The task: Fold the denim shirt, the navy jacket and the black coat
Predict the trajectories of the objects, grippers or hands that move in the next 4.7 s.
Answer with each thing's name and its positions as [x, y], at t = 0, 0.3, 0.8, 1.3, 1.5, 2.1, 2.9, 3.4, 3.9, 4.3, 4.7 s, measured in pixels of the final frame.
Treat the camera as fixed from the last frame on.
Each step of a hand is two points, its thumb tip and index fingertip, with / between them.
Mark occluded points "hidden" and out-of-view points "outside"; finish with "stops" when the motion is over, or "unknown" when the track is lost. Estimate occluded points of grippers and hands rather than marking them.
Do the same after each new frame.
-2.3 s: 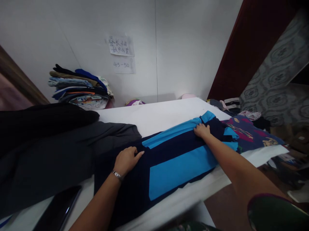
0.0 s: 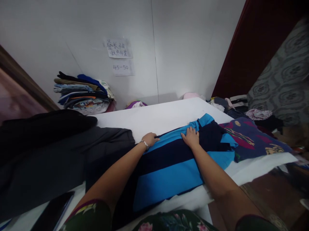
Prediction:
navy jacket with bright blue sleeves and hood: [167, 156] [165, 154] [166, 153] [166, 153] [167, 153] [167, 153] [173, 154] [172, 156] stops
left hand: [159, 138]/[157, 138] [157, 131]/[156, 135] [158, 133]/[155, 136] [156, 131]/[154, 135] [162, 138]/[161, 133] [163, 142]/[162, 136] [163, 143]/[161, 137] [140, 147]/[141, 146] [142, 148]/[143, 145] [153, 156]/[153, 156] [166, 150]/[161, 148]
right hand: [183, 133]/[188, 128] [182, 133]/[187, 126] [184, 132]/[185, 131] [188, 133]/[188, 133] [189, 131]/[188, 132] [200, 125]/[198, 125] [184, 131]/[189, 126] [186, 129]/[189, 123] [189, 142]/[181, 139] [189, 140]/[183, 138] [187, 133]/[182, 133]

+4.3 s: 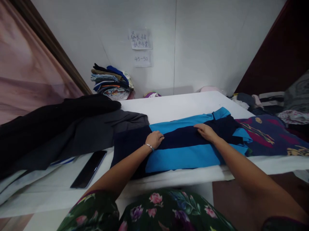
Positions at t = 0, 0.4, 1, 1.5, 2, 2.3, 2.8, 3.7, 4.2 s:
navy jacket with bright blue sleeves and hood: [177, 140] [178, 139] [177, 139] [175, 139] [175, 139] [174, 140] [174, 139] [168, 141] [172, 142]
left hand: [163, 137]/[163, 138] [175, 133]/[171, 132] [176, 131]/[173, 130] [160, 131]/[159, 130] [159, 132]/[159, 132] [158, 132]/[157, 129] stops
right hand: [198, 129]/[193, 127] [197, 122]/[192, 122] [198, 133]/[196, 133] [199, 133]/[198, 136] [192, 123]/[190, 121] [188, 126]/[190, 121] [235, 121]/[236, 124] [198, 120]/[198, 124] [285, 105]/[289, 105]

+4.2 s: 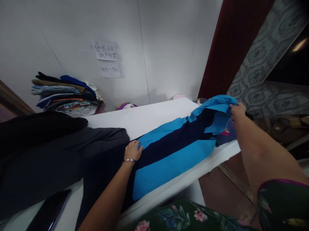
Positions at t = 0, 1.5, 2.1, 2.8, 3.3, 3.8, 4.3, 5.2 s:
navy jacket with bright blue sleeves and hood: [157, 152] [155, 156] [155, 157] [154, 157] [155, 154] [157, 154] [157, 157] [158, 158]
left hand: [141, 146]/[140, 142] [163, 137]/[159, 136] [159, 143]/[155, 143] [164, 151]/[161, 142] [161, 147]/[160, 142] [166, 155]/[165, 146] [166, 170]/[167, 171] [161, 159]/[165, 149]
right hand: [229, 104]/[231, 105] [187, 141]/[185, 134] [183, 153]/[180, 145] [183, 148]/[179, 140] [209, 144]/[209, 139] [210, 144]/[211, 139] [212, 146]/[214, 140] [208, 152]/[209, 151]

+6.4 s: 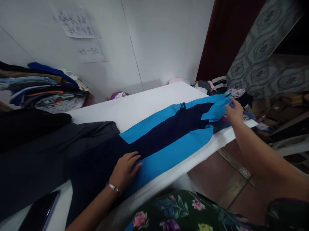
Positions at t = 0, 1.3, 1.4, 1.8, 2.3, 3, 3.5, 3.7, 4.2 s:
left hand: [142, 162]/[142, 157] [130, 139]/[127, 143] [130, 140]/[127, 143] [142, 160]/[142, 154] [144, 170]/[143, 162] [123, 139]/[124, 136] [141, 136]/[137, 142] [153, 154]/[153, 149] [150, 153]/[148, 154]

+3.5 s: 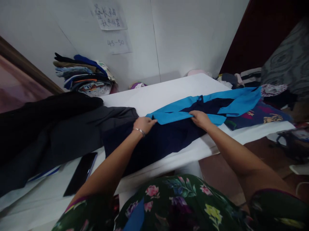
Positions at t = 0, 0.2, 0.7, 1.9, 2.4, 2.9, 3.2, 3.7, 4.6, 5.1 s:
left hand: [157, 121]/[152, 126] [166, 139]/[165, 134] [162, 137]/[161, 138] [153, 141]/[154, 135] [137, 127]/[140, 125] [144, 139]/[145, 136] [142, 145]/[142, 141] [162, 132]/[162, 123] [146, 104]/[149, 102] [141, 139]/[146, 132]
right hand: [191, 116]/[187, 114] [195, 105]/[194, 109] [200, 101]/[202, 106] [201, 104]/[200, 109] [199, 106]/[200, 110] unknown

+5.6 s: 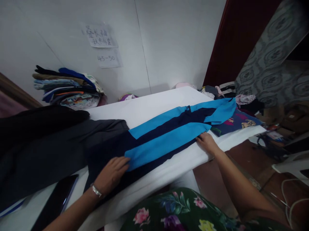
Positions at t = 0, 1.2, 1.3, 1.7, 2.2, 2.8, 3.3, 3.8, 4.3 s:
left hand: [120, 168]/[130, 166] [106, 180]/[111, 169] [112, 169]/[114, 161] [123, 162]/[120, 152] [129, 142]/[128, 137] [132, 140]/[132, 136] [135, 142]/[135, 137] [135, 130]/[135, 130] [143, 146]/[145, 148]
right hand: [196, 137]/[195, 136] [197, 142]/[198, 143] unknown

